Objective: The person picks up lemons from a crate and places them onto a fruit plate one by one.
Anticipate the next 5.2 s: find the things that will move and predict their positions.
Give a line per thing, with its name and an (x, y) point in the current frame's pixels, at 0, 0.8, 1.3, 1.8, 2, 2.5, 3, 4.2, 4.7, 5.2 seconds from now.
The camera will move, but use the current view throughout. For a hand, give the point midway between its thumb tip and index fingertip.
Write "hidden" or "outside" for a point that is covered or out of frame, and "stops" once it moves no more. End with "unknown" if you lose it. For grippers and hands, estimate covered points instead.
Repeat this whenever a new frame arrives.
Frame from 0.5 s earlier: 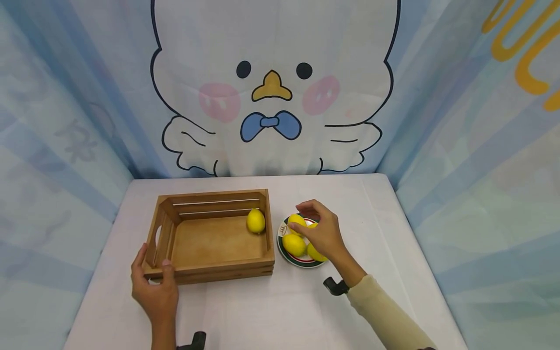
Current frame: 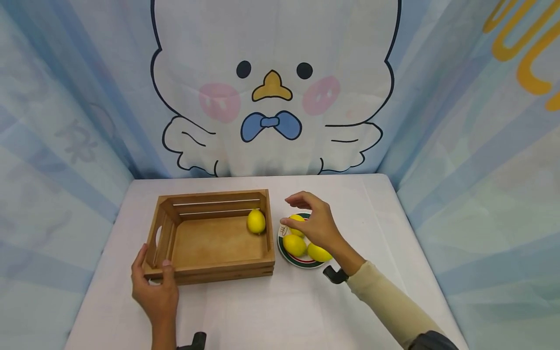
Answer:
right hand: (285, 210) (269, 215) (261, 218) (256, 222) (252, 224) (247, 226) (246, 226) (252, 227) (254, 227) (249, 223)

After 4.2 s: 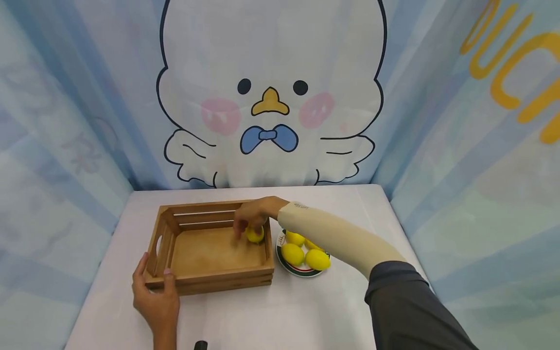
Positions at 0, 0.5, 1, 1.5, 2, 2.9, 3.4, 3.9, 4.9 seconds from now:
yellow lemon: (255, 232) (255, 234) (253, 233) (249, 240) (256, 246) (241, 243) (236, 228) (251, 213) (305, 233)
right hand: (251, 235) (253, 235) (248, 231) (244, 232) (254, 247) (243, 246) (236, 234) (249, 217) (302, 232)

